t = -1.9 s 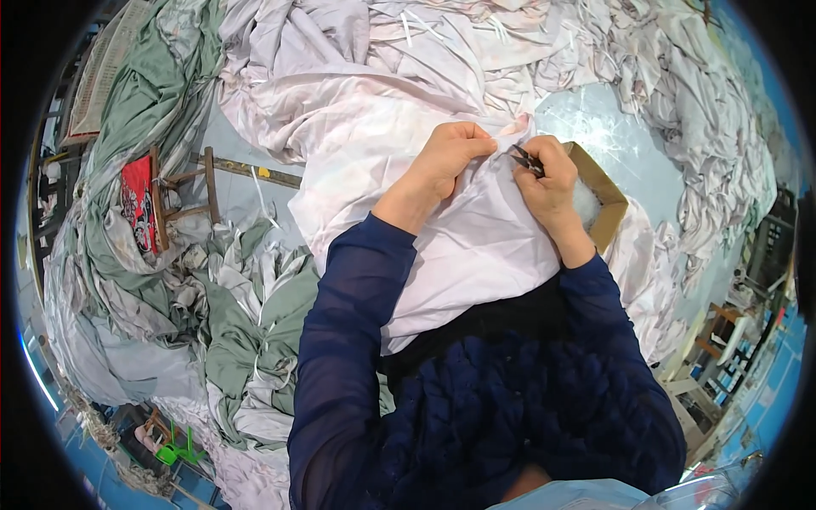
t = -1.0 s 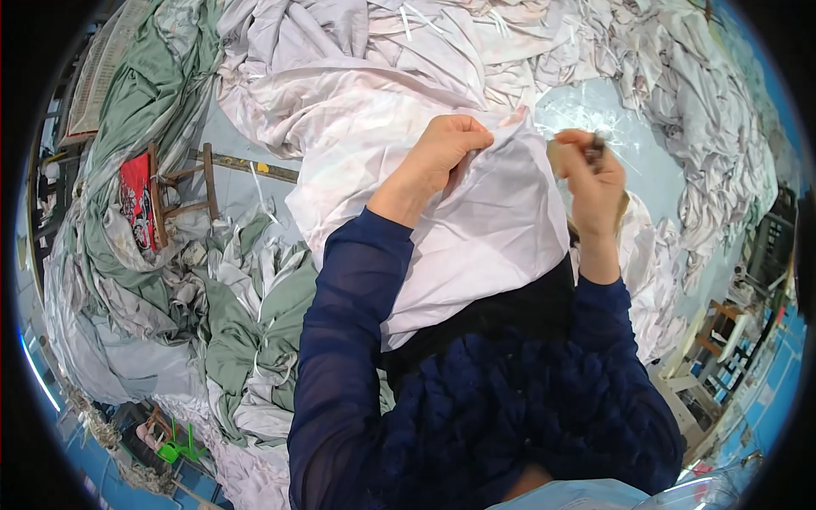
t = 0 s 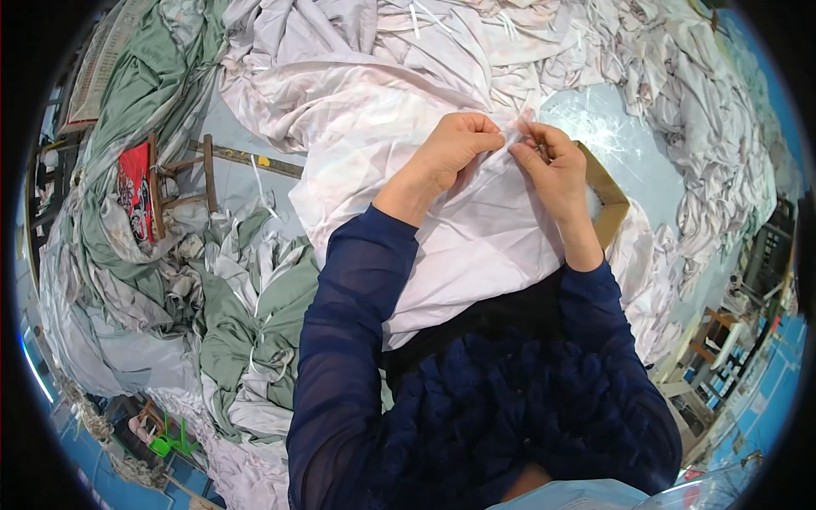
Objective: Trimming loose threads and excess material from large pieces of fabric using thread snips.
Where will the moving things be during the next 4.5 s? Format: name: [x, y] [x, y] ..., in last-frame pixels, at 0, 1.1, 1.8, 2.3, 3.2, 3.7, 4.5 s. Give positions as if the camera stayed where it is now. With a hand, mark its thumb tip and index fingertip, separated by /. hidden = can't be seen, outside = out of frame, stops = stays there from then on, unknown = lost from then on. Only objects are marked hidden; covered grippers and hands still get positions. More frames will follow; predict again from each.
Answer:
pale pink floral fabric sheet: [440, 204] [439, 204] [439, 211] [429, 215] stops
black thread snips: [538, 144] [612, 194] [527, 190] [507, 183] [536, 183] [533, 209] [570, 178]
left hand: [499, 142]/[497, 142] [489, 141]/[484, 144] [478, 176]/[471, 182] [475, 174]/[470, 180] [476, 169]/[473, 172] [478, 168]/[470, 173] [471, 155]/[468, 161]
right hand: [521, 144]/[524, 140] [596, 199]/[596, 201] [509, 189]/[511, 170] [487, 186]/[493, 186] [529, 186]/[531, 185] [519, 209]/[516, 204] [549, 179]/[546, 179]

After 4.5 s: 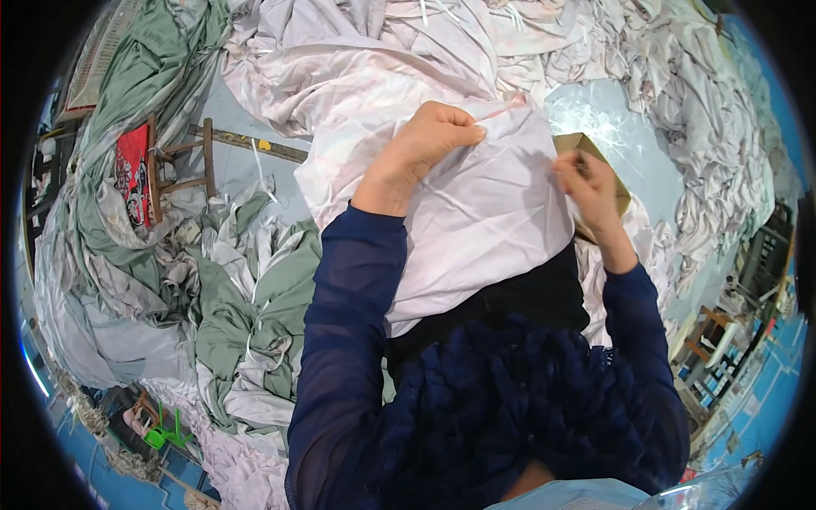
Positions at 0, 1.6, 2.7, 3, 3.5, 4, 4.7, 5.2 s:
pale pink floral fabric sheet: [440, 194] [447, 189] [447, 191] [446, 192] [448, 190] [458, 182] stops
black thread snips: [580, 164] [510, 162] [512, 160] [513, 161] [534, 154] [559, 123] [561, 119] [556, 115]
left hand: [485, 135]/[482, 141] [493, 149]/[493, 155] [495, 148]/[499, 152] [495, 149]/[498, 153] [495, 148]/[496, 153] [513, 136]/[504, 142] [494, 120]/[493, 128] [505, 135]/[499, 135]
right hand: [560, 164]/[556, 164] [508, 168]/[508, 153] [510, 166]/[512, 154] [510, 166]/[512, 155] [524, 155]/[524, 143] [561, 129]/[550, 120] stops

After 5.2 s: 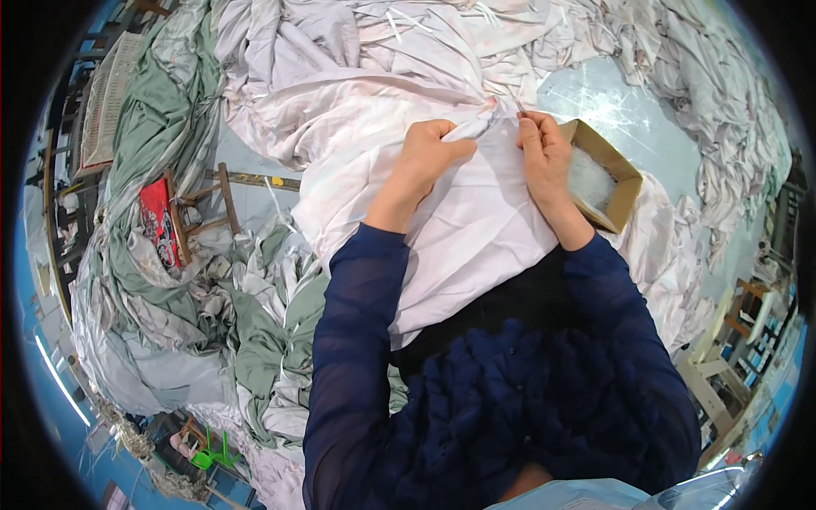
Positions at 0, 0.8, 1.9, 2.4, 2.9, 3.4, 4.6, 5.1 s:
pale pink floral fabric sheet: [440, 201] [427, 217] [416, 209] [438, 209] [460, 217] [451, 218] [456, 216] [428, 254]
black thread snips: [522, 112] [545, 111] [496, 138] [562, 132] [650, 186] [641, 179] [455, 298] [592, 310]
left hand: [473, 144]/[470, 145] [371, 247]/[363, 249] [358, 263]/[351, 262] [365, 295]/[356, 292] [379, 310]/[380, 312] [394, 322]/[395, 327] [398, 321]/[402, 315] [354, 299]/[340, 297]
right hand: [524, 121]/[517, 119] [543, 113]/[540, 111] [498, 152]/[484, 133] [557, 143]/[551, 133] [647, 177]/[644, 170] [638, 172]/[634, 159] [475, 287]/[457, 288] [582, 285]/[576, 288]

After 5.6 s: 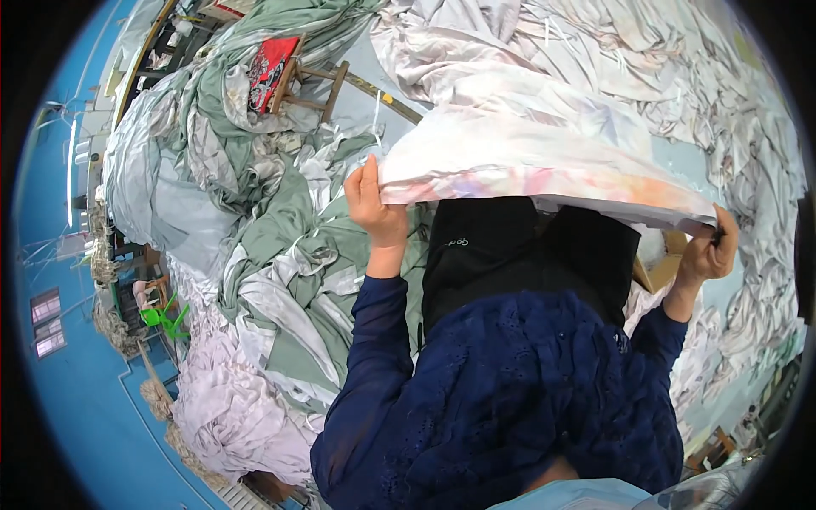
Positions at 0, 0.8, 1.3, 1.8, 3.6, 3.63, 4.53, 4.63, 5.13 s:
pale pink floral fabric sheet: [529, 143] [543, 122] stops
black thread snips: [715, 233] [704, 184] [611, 175] [558, 161] [728, 240] [727, 245] [570, 167] [583, 156] [575, 151]
left hand: [396, 174]/[372, 154] [433, 174]/[441, 150] [527, 174]/[544, 184] [519, 162]/[539, 161] [544, 171]/[546, 168] [542, 170]/[545, 167] [548, 174]/[550, 170] stops
right hand: [711, 217]/[716, 207] [700, 176]/[702, 170] [598, 163]/[594, 152] [548, 170]/[550, 160] [728, 237]/[730, 237] [727, 243]/[730, 244] [566, 172]/[565, 155] [573, 162]/[577, 155] [568, 154]/[572, 156]

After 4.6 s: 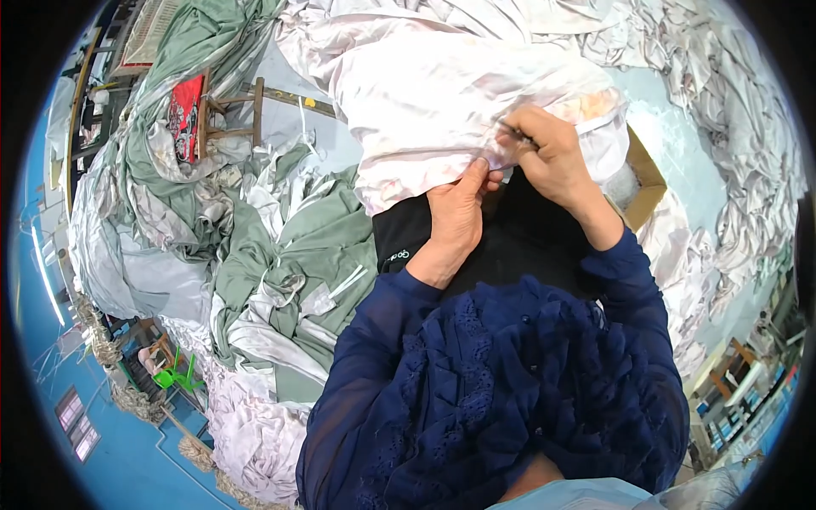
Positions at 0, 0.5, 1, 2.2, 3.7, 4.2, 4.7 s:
black thread snips: [516, 131] [504, 129] [539, 146] [688, 121] [666, 145] [732, 239] [753, 213]
left hand: [480, 161]/[481, 154] [480, 160]/[481, 152] [480, 159]/[482, 159] [477, 159]/[476, 154] [464, 164]/[459, 161] [454, 161]/[450, 161] [448, 153]/[446, 153]
right hand: [506, 141]/[508, 133] [497, 134]/[502, 135] [540, 149]/[535, 132] [693, 127]/[689, 111] [679, 154]/[674, 139] [738, 248]/[738, 243] [760, 227]/[763, 220]

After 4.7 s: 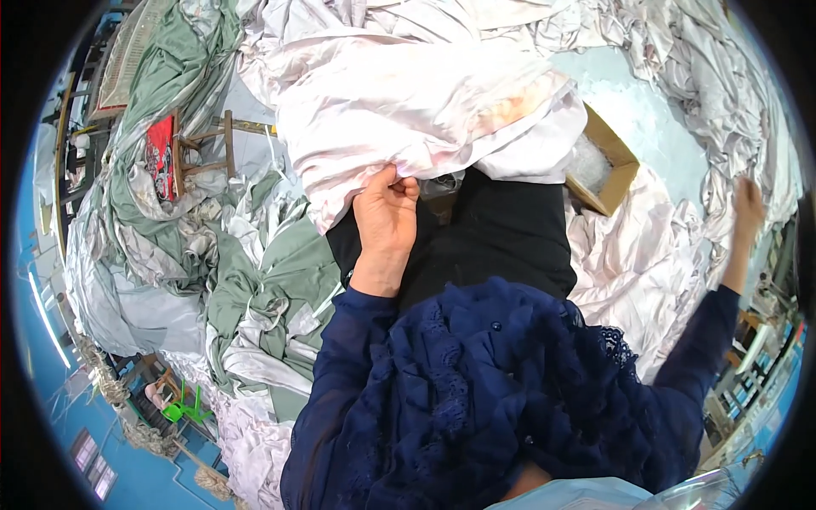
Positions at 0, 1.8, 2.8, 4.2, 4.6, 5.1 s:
pale pink floral fabric sheet: [414, 108] [440, 102] [402, 110] [390, 119] [411, 114] [421, 114]
black thread snips: [745, 185] hidden [486, 171] [633, 118] hidden hidden
left hand: [396, 163]/[395, 163] [376, 161]/[375, 157] [374, 173]/[372, 167] [386, 176]/[390, 173] [378, 175]/[376, 170] [364, 186]/[372, 181]

